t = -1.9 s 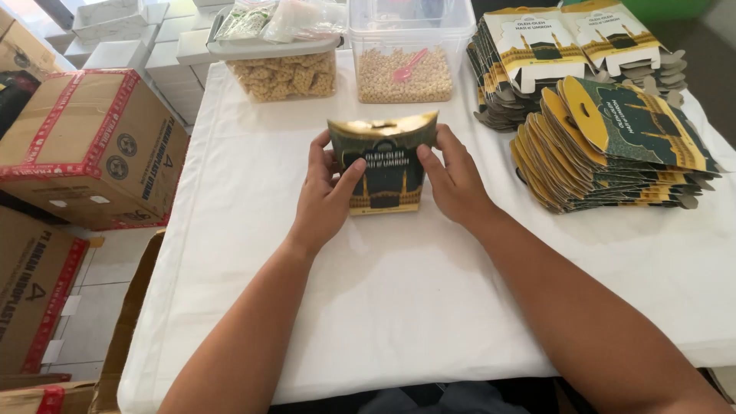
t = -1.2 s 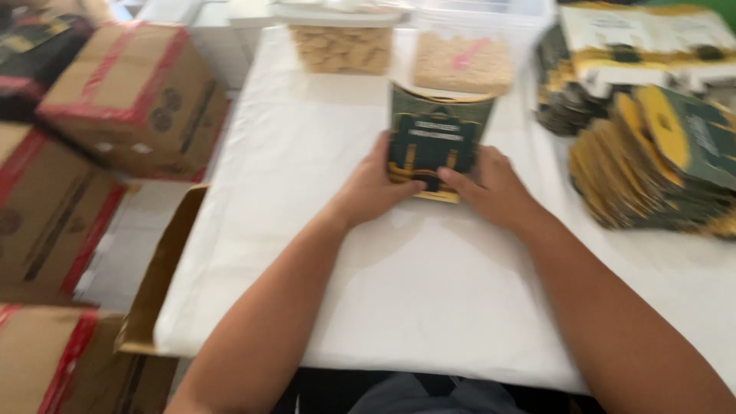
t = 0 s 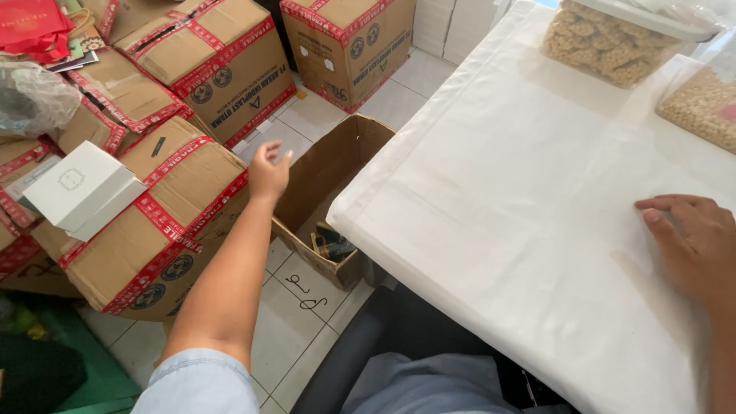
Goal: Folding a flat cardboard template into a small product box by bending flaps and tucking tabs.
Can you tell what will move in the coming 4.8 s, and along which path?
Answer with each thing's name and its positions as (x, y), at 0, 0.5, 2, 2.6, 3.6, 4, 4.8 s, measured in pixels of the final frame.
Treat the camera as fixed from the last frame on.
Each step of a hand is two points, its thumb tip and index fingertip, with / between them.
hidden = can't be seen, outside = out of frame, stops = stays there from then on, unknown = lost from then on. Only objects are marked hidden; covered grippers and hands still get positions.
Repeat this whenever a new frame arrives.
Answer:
green and gold cardboard gift box: hidden hidden outside (713, 150) outside outside outside
left hand: (290, 152)/(282, 145) (644, 145)/(651, 116) (628, 189)/(631, 175) (629, 157)/(646, 136) (667, 237)/(690, 121) (683, 223)/(727, 187) (685, 182)/(710, 181)
right hand: (652, 209)/(639, 209) (671, 232)/(672, 219) outside outside outside (730, 217)/outside outside

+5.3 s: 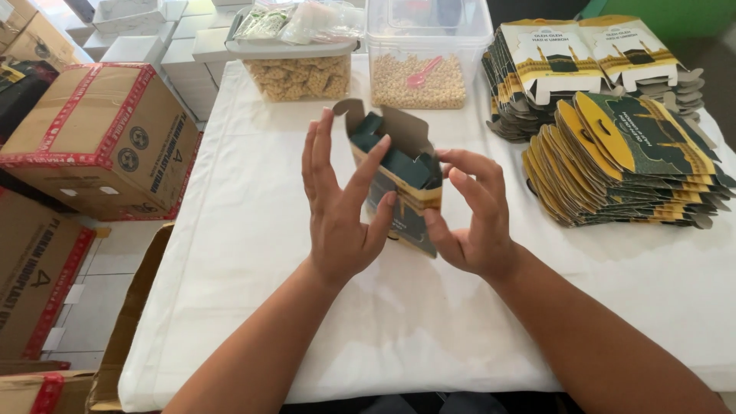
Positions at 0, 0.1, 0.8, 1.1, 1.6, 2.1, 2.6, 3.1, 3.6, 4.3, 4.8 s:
green and gold cardboard gift box: (398, 182) (407, 180) (413, 188) (412, 187) (412, 188) (406, 183) (419, 182) (412, 185) (411, 181) (407, 177) (396, 174)
left hand: (390, 189)/(388, 142) (393, 196)/(408, 157) (417, 231)/(415, 199) (411, 229)/(415, 210) (407, 229)/(412, 217) (374, 198)/(331, 128) (416, 219)/(402, 167) (425, 246)/(422, 194) (413, 225)/(407, 202) (410, 224)/(405, 207) (398, 199)/(366, 167)
right hand: (428, 215)/(449, 171) (415, 226)/(445, 184) (431, 220)/(446, 197) (432, 219)/(426, 201) (425, 223)/(423, 206) (401, 226)/(432, 185) (449, 173)/(439, 151) (421, 234)/(413, 202) (429, 216)/(460, 183) (412, 218)/(418, 207) (396, 266)/(383, 212)

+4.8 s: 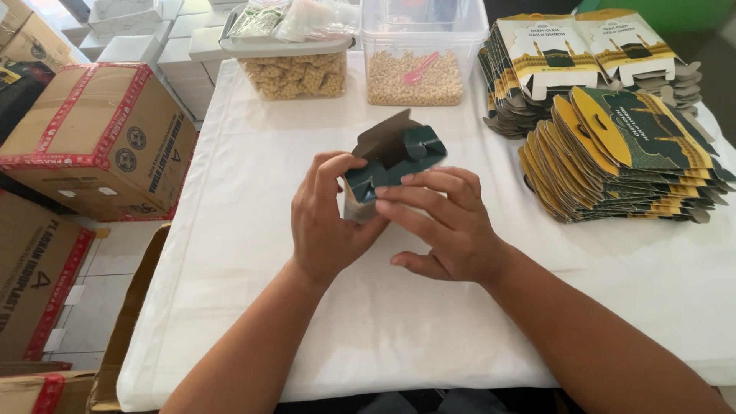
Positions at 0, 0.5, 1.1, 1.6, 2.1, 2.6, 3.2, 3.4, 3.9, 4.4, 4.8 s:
green and gold cardboard gift box: (389, 170) (399, 174) (404, 185) (410, 186) (411, 185) (411, 182) (413, 185) (413, 186) (412, 186) (397, 188) (393, 199)
left hand: (392, 195)/(359, 163) (389, 189)/(363, 159) (399, 201)/(397, 173) (408, 211)/(402, 172) (407, 211)/(399, 172) (407, 209)/(396, 176) (407, 213)/(399, 183) (407, 213)/(398, 183) (405, 213)/(395, 191) (372, 202)/(399, 181) (392, 209)/(400, 195)
right hand: (390, 263)/(376, 209) (457, 193)/(444, 168) (399, 199)/(413, 190) (411, 185)/(419, 191) (409, 189)/(422, 195) (406, 197)/(422, 204) (406, 199)/(421, 194) (404, 201)/(422, 200) (404, 201)/(424, 206) (431, 195)/(411, 171) (409, 207)/(404, 187)

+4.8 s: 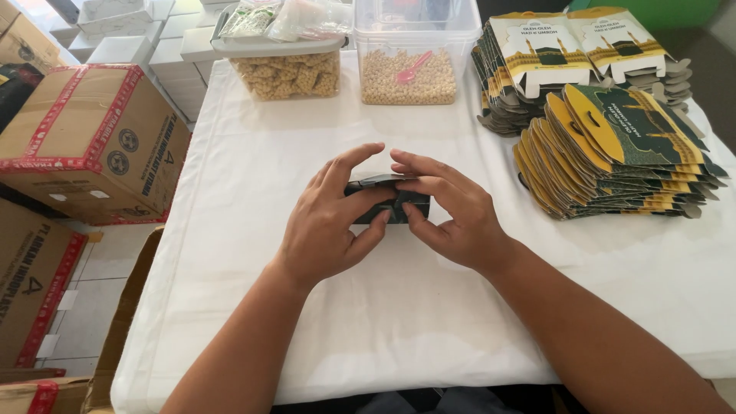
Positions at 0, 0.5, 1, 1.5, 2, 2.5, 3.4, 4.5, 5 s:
green and gold cardboard gift box: (386, 199) (383, 202) (380, 196) (376, 177) (383, 172) (382, 174) (380, 172) (401, 194) (395, 191)
left hand: (386, 209)/(394, 195) (397, 226)/(394, 202) (391, 218)/(384, 212) (374, 194)/(366, 172) (363, 181)/(350, 153) (363, 183)/(349, 152) (410, 252)/(353, 137) (420, 240)/(394, 198) (417, 236)/(379, 187)
right hand: (403, 206)/(397, 187) (398, 207)/(393, 191) (392, 216)/(387, 183) (402, 197)/(401, 168) (421, 182)/(418, 159) (420, 184)/(416, 162) (401, 254)/(397, 188) (403, 220)/(423, 159) (407, 203)/(411, 155)

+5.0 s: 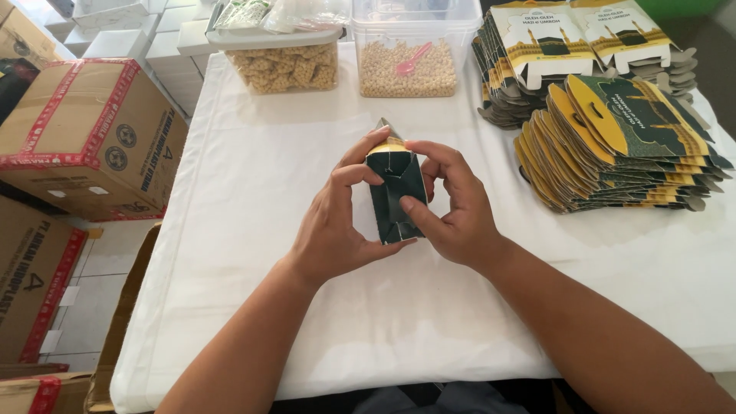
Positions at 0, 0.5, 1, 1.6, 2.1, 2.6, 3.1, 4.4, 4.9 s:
green and gold cardboard gift box: (394, 186) (397, 186) (397, 164) (399, 188) (395, 197) (394, 184) (389, 179) (389, 178) (388, 150)
left hand: (417, 231)/(377, 182) (418, 257)/(388, 179) (417, 235)/(386, 141) (380, 218)/(366, 177) (396, 231)/(373, 175) (391, 204)/(393, 177) (385, 198)/(384, 175) (388, 196)/(363, 151) (347, 153)/(331, 140)
right hand: (407, 198)/(411, 149) (404, 201)/(417, 145) (390, 212)/(431, 132) (412, 207)/(428, 138) (405, 219)/(410, 171) (407, 202)/(398, 169) (405, 196)/(402, 176) (403, 201)/(448, 137) (408, 181)/(428, 141)

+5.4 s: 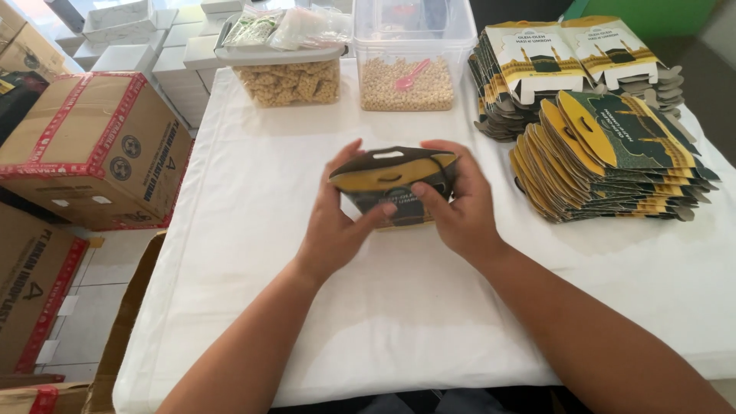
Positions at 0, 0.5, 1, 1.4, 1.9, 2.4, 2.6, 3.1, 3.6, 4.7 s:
green and gold cardboard gift box: (391, 187) (378, 189) (378, 194) (369, 196) (352, 187) (383, 204) (387, 209) (379, 200) stops
left hand: (398, 208)/(355, 143) (416, 239)/(354, 143) (409, 238)/(355, 136) (388, 215)/(334, 133) (360, 185)/(308, 134) (390, 217)/(359, 155) (395, 228)/(371, 162) (380, 225)/(358, 146) (347, 187)/(362, 156) (346, 182)/(373, 165)
right hand: (415, 186)/(430, 144) (417, 244)/(412, 137) (399, 236)/(408, 139) (408, 200)/(420, 137) (414, 183)/(414, 177) (440, 202)/(445, 198) (433, 220)/(413, 202) (426, 196)/(423, 182) (408, 199)/(413, 175) (409, 199)/(406, 183)

